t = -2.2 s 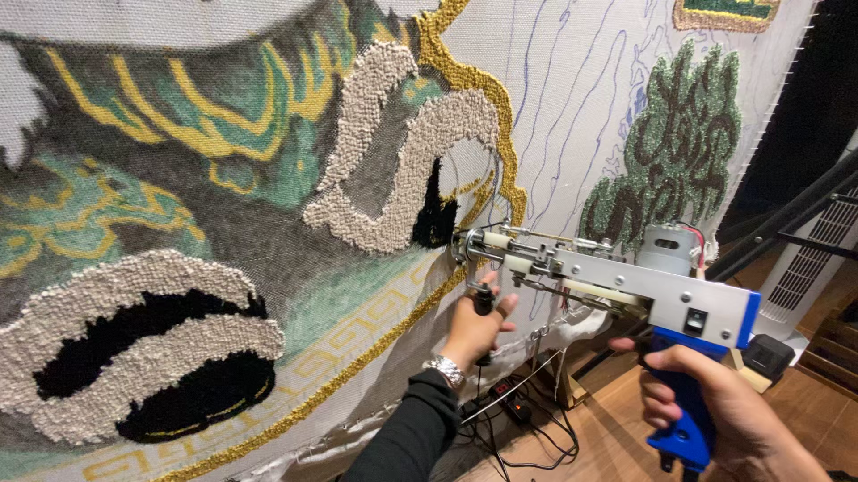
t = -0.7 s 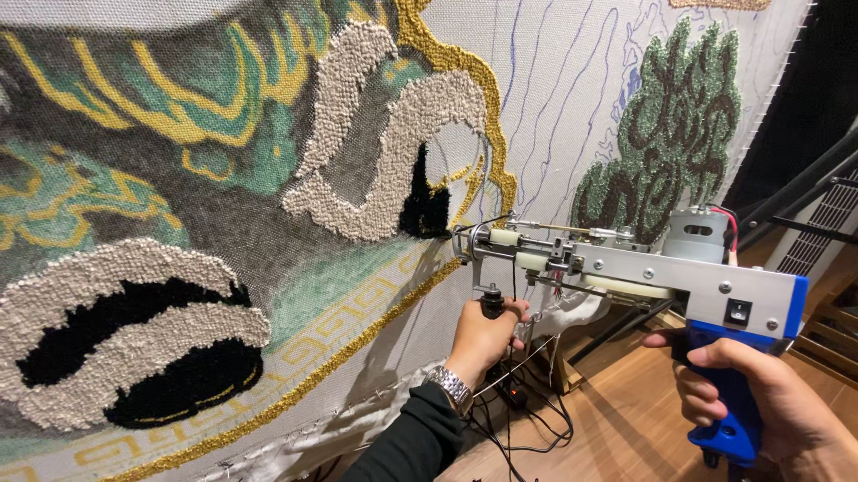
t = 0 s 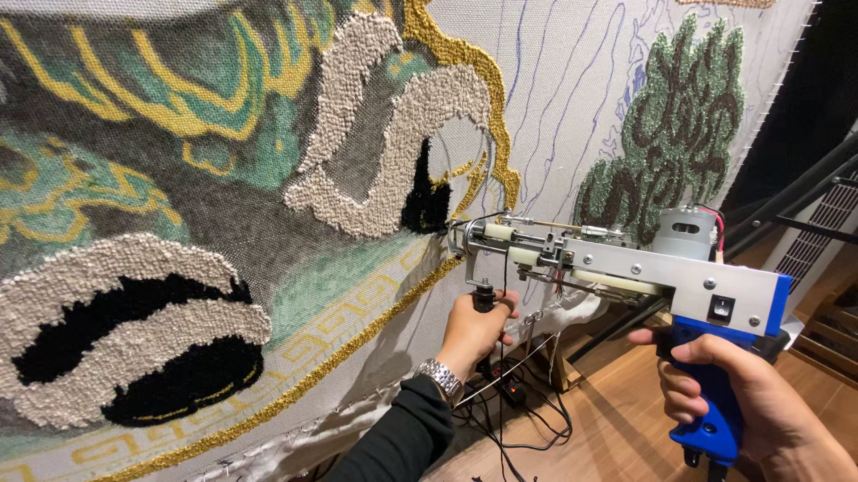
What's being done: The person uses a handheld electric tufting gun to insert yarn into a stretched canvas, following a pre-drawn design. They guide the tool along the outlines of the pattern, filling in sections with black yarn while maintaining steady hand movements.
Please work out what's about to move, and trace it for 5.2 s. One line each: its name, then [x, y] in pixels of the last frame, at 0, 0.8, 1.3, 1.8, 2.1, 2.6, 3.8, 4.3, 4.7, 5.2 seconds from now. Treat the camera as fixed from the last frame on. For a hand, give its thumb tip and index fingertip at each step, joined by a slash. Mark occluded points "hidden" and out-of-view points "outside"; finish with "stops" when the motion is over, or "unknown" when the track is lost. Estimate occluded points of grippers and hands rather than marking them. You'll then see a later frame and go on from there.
blue and silver tufting gun: [637, 269] [572, 277] [568, 283] [566, 275] [563, 275] [556, 285] [563, 273] [568, 257] [569, 247] [575, 235]
black yarn strand: [505, 288] [461, 323] [468, 330] stops
left hand: [511, 297]/[514, 299] [461, 284]/[457, 290] [430, 279]/[413, 283] [421, 278]/[403, 269] [422, 276]/[407, 269] [431, 279]/[422, 288] [441, 260]/[430, 280] [443, 243]/[432, 265] [444, 239]/[432, 260] [444, 228]/[433, 253]
right hand: [679, 352]/[644, 342] [587, 351]/[568, 351] [568, 359]/[548, 355] [563, 348]/[549, 348] [561, 351]/[536, 345] [562, 356]/[545, 356] [574, 346]/[563, 337] [578, 330]/[563, 329] [578, 323]/[567, 323] [582, 313]/[567, 311]

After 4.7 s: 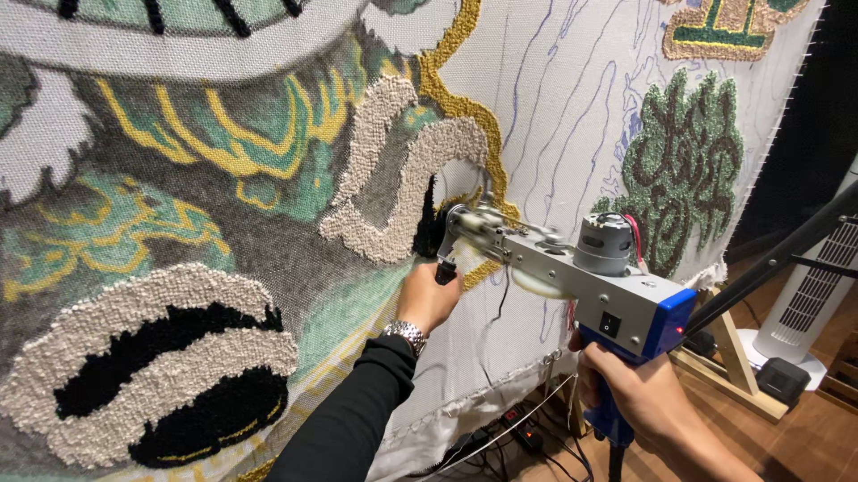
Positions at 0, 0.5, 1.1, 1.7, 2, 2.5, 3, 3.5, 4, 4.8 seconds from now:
blue and silver tufting gun: [576, 278] [581, 267] [623, 263] [683, 280] [706, 284] [688, 296] [643, 298] [629, 298] [586, 296] [576, 291]
black yarn strand: [493, 321] [493, 321] [517, 318] [570, 326] [580, 333] [575, 344] [538, 346] [533, 347] [520, 338] [510, 328]
left hand: [460, 272]/[450, 292] [461, 262]/[451, 285] [507, 267]/[501, 264] [562, 286]/[539, 274] [580, 287]/[578, 296] [562, 300]/[562, 305] [536, 318]/[538, 323] [527, 315]/[528, 321] [505, 296]/[505, 300] [494, 282]/[492, 286]
right hand: [588, 348]/[578, 348] [591, 339]/[577, 338] [643, 340]/[642, 359] [723, 367]/[681, 348] [752, 375]/[707, 354] [730, 376]/[689, 358] [688, 373]/[660, 364] [664, 368]/[632, 357] [611, 362]/[594, 352] [598, 356]/[583, 356]

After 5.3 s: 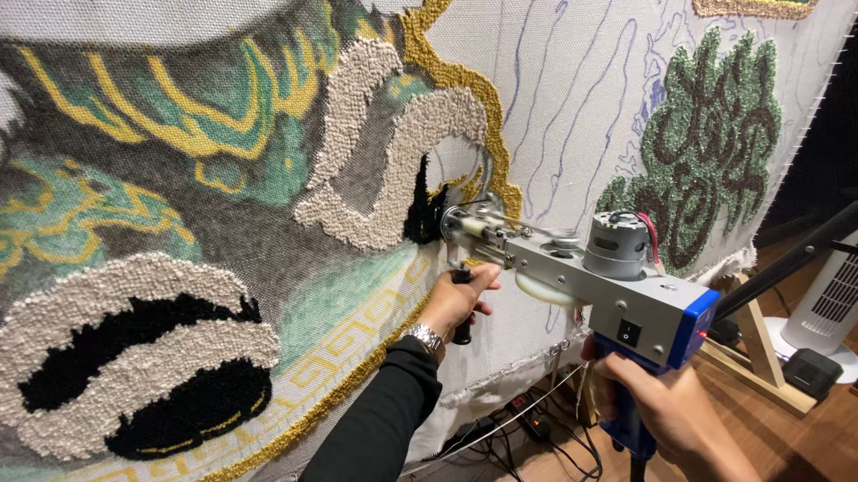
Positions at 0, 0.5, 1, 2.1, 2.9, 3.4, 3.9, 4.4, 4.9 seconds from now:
blue and silver tufting gun: [585, 284] [588, 279] [595, 270] [610, 240] [746, 254] [684, 273] [667, 216] [596, 192] [617, 212]
black yarn strand: [501, 328] [502, 322] [509, 314] [535, 270] [572, 327] [537, 331] [518, 326] [545, 328] [518, 318]
left hand: [493, 271]/[492, 274] [495, 265]/[493, 267] [495, 254]/[495, 258] [503, 237]/[498, 235] [592, 263]/[593, 266] [546, 292]/[551, 299] [514, 270]/[531, 269] [451, 256]/[462, 255] [461, 257]/[472, 255]
right hand: [607, 360]/[594, 355] [610, 351]/[598, 355] [613, 345]/[600, 349] [627, 321]/[624, 333] [810, 358]/[741, 331] [822, 320]/[712, 324] [518, 423]/[507, 381] [822, 462]/outside [610, 150]/[582, 171]

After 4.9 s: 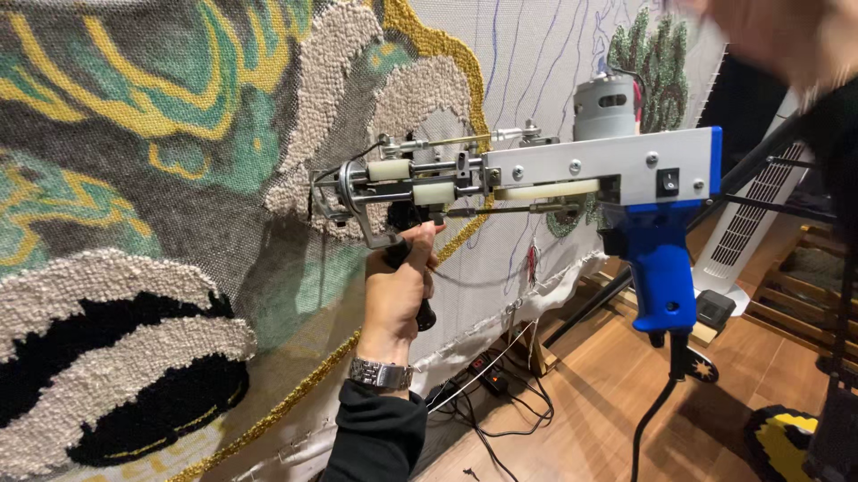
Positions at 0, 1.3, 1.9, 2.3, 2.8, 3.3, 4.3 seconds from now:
blue and silver tufting gun: [576, 170] [566, 186] [603, 214] [612, 231] [604, 235] [627, 228] [668, 218]
black yarn strand: [489, 285] [442, 302] [497, 294] [507, 296] [496, 301] [495, 305] [585, 278]
left hand: [430, 229]/[439, 227] [440, 229]/[450, 228] [485, 242]/[490, 244] [492, 271]/[505, 270] [492, 265]/[492, 283] [504, 260]/[483, 250] [396, 180]/[381, 176]
right hand: [564, 112]/[537, 137] [661, 229]/[598, 241] [655, 254]/[632, 280] [669, 266]/[628, 287] [672, 283]/[623, 301] [686, 275]/[653, 308] [732, 277]/[685, 296]

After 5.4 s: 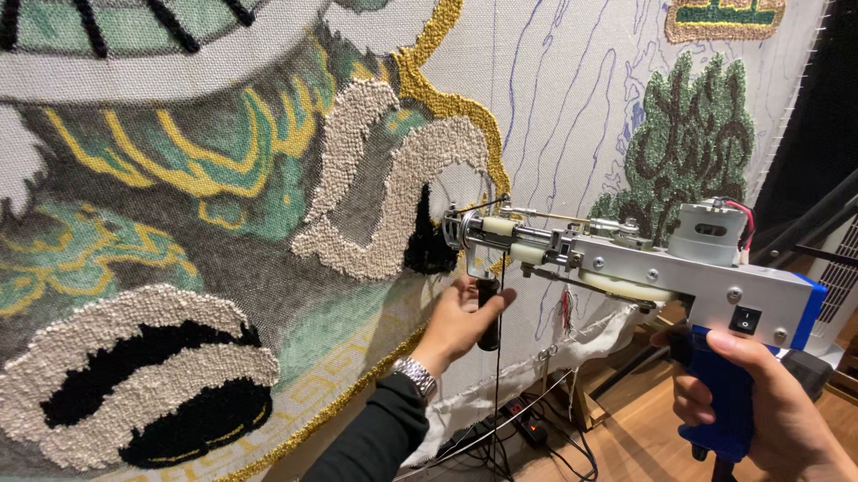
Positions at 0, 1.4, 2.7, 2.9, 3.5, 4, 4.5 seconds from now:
blue and silver tufting gun: [657, 272] [618, 273] [570, 255] [567, 253] [548, 250] [554, 238] [554, 225]
black yarn strand: [499, 341] [470, 358] [364, 351] [357, 352] [358, 359] [363, 361] [390, 345]
left hand: [508, 293]/[494, 284] [500, 291]/[495, 296] [451, 286]/[455, 294] [451, 283]/[450, 294] [445, 262]/[443, 292] [444, 250]/[438, 288] [444, 238]/[445, 267]
right hand: [713, 331]/[672, 350] [664, 337]/[627, 346] [592, 313]/[582, 340] [595, 315]/[583, 339] [555, 306]/[550, 338] [558, 294]/[554, 324] [558, 283]/[554, 313]

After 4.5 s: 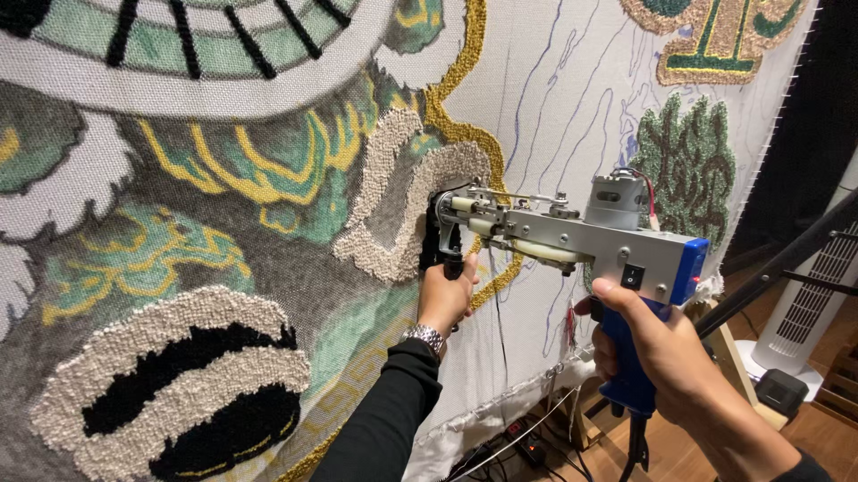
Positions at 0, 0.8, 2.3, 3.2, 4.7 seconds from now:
blue and silver tufting gun: [583, 241] [587, 235] [680, 281] [629, 275] [588, 244]
black yarn strand: [500, 328] [485, 325] [547, 356] [512, 354] [517, 319]
left hand: [476, 254]/[475, 281] [476, 249]/[474, 278] [552, 307]/[547, 304] [516, 305]/[511, 305] [487, 261]/[480, 269]
right hand: [598, 289]/[591, 318] [601, 281]/[592, 316] [741, 342]/[686, 348] [676, 329]/[638, 354] [605, 288]/[598, 323]

